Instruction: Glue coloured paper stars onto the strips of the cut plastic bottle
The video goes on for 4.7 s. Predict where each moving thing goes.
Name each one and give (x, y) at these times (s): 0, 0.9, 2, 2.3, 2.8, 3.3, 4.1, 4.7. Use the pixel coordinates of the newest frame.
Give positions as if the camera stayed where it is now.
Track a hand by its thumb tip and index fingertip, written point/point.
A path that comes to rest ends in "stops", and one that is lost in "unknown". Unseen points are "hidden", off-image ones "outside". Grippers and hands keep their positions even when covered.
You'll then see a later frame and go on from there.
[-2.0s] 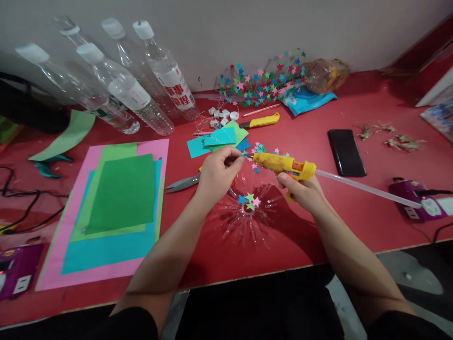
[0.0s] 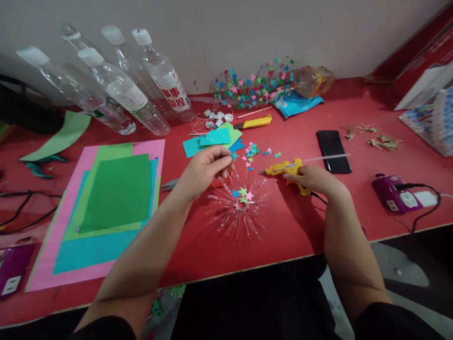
turquoise paper star: (234, 156) (245, 177) (240, 213) (241, 215) (241, 215) (241, 215) (239, 212) (237, 210)
left hand: (233, 159)/(232, 163) (242, 178)/(246, 182) (234, 207)/(235, 209) (236, 211)/(235, 217) (235, 211)/(233, 220) (236, 214)/(239, 216) (234, 212)/(237, 212) (232, 213)/(238, 209)
right hand: (283, 175)/(299, 185) (249, 175)/(250, 176) (247, 211)/(246, 215) (248, 211)/(245, 214) (250, 213)/(243, 215) (247, 214)/(242, 213) (243, 215)/(238, 208) (242, 212)/(239, 209)

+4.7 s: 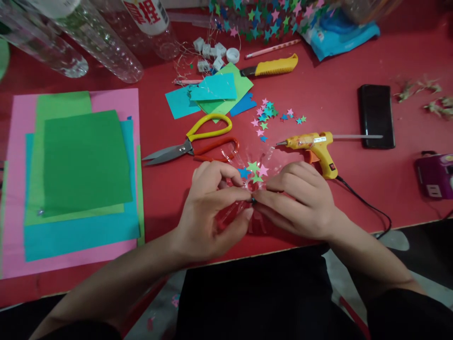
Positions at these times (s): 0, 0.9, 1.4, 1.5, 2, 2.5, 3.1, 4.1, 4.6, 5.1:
clear plastic bottle top cut into strips: (253, 188) (250, 187) (252, 185) (252, 187) (255, 192) (260, 199) (257, 207) (255, 185) (254, 184) (252, 182)
turquoise paper star: (253, 200) (256, 210) (256, 209) (256, 208) (255, 205) (264, 207) (254, 206) (236, 182) (239, 189) (249, 183)
left hand: (247, 205)/(255, 200) (250, 210)/(253, 210) (250, 210)/(253, 211) (251, 208)/(252, 211) (249, 204)/(254, 207) (250, 199)/(256, 206) (243, 191)/(238, 199) (229, 173)/(230, 180) (230, 177)/(233, 185) (229, 181)/(232, 185)
right hand: (260, 202)/(256, 199) (266, 208)/(264, 211) (265, 209)/(263, 210) (263, 206)/(262, 205) (259, 202)/(260, 201) (281, 190)/(280, 189) (291, 166)/(286, 170) (275, 152)/(263, 156) stops

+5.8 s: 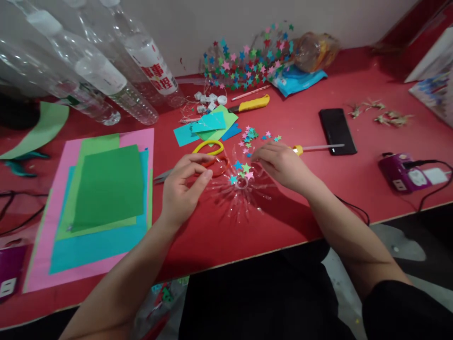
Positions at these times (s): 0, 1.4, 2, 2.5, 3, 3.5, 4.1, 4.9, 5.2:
yellow hot glue gun: (297, 150) (297, 150) (297, 150) (297, 150) (297, 150) (297, 150) (290, 158) (291, 123) (285, 140)
pink paper star: hidden hidden hidden hidden (233, 122) (238, 131) (232, 126) (231, 130) (234, 132)
left hand: (211, 171)/(212, 180) (211, 119)/(209, 124) (213, 122)/(212, 128) (215, 124)/(214, 130) (234, 120)/(238, 137) (238, 131)/(238, 138) (231, 129)/(231, 135) (231, 133)/(231, 136) (233, 134)/(233, 139)
right hand: (263, 159)/(252, 165) (246, 151)/(249, 148) (244, 150)/(246, 150) (250, 135)/(250, 142) (234, 122)/(235, 131) (243, 126)/(238, 129) (290, 146)/(298, 152) (277, 138)/(275, 136) (272, 149)/(267, 151)

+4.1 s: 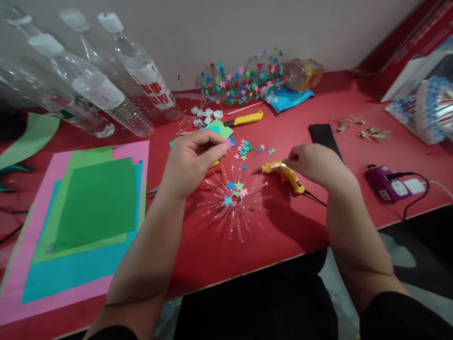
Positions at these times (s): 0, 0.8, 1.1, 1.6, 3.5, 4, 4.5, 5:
yellow hot glue gun: (283, 171) (284, 141) (278, 156) (278, 157) (280, 154) (289, 157) (283, 169) (283, 168)
pink paper star: (229, 144) (227, 147) (230, 148) (232, 149) (239, 150) (227, 144) (238, 159) (240, 167)
left hand: (228, 147)/(228, 153) (228, 150)/(227, 152) (229, 150)/(229, 154) (230, 151)/(231, 156) (231, 152)/(236, 157) (224, 147)/(223, 154) (232, 162)/(234, 168) (234, 168)/(236, 176)
right hand: (283, 160)/(291, 165) (271, 155)/(268, 152) (266, 165)/(262, 166) (266, 165)/(260, 163) (269, 156)/(266, 158) (283, 162)/(289, 173) (282, 160)/(287, 163) (249, 171)/(244, 173)

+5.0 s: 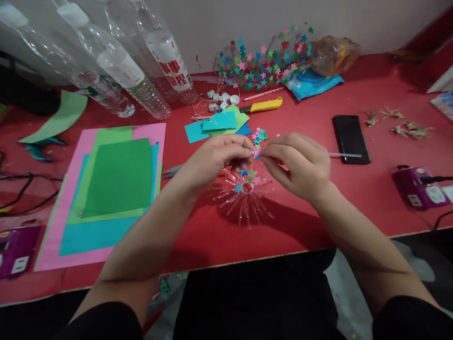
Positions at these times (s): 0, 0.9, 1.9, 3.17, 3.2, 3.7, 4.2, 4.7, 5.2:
pink paper star: (256, 153) (250, 195) (250, 197) (249, 196) (249, 196) (249, 195) (248, 194) (249, 190) (249, 191)
left hand: (250, 153)/(252, 162) (245, 194)/(246, 185) (240, 194)/(246, 195) (243, 197)/(247, 195) (243, 197)/(247, 195) (246, 194)/(248, 194) stops
right hand: (266, 158)/(260, 159) (265, 192)/(266, 196) (256, 207)/(254, 206) (254, 198)/(258, 205) (254, 198)/(258, 205) (255, 198)/(258, 202) (255, 196)/(255, 198) (269, 180)/(268, 183) (276, 174)/(273, 178)

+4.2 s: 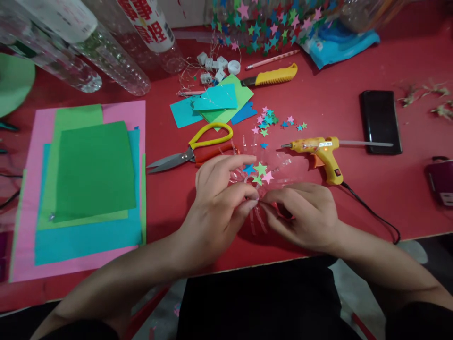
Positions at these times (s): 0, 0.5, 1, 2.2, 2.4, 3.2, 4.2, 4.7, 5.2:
clear plastic bottle top cut into strips: (255, 187) (256, 188) (257, 187) (255, 191) (254, 192) stops
left hand: (252, 196)/(256, 200) (252, 193)/(252, 198) (254, 196)/(254, 197) (253, 195)/(248, 202) (254, 195)/(249, 199) (248, 197)/(255, 196) (253, 137)/(248, 132) (211, 135)/(208, 136) (206, 132)/(207, 133)
right hand: (266, 204)/(266, 207) (287, 185)/(285, 188) (296, 176)/(292, 180) (291, 177)/(285, 180) (291, 177)/(286, 179) (291, 181)/(287, 185) (318, 126)/(313, 127) (295, 120)/(290, 124) (296, 115)/(291, 120)

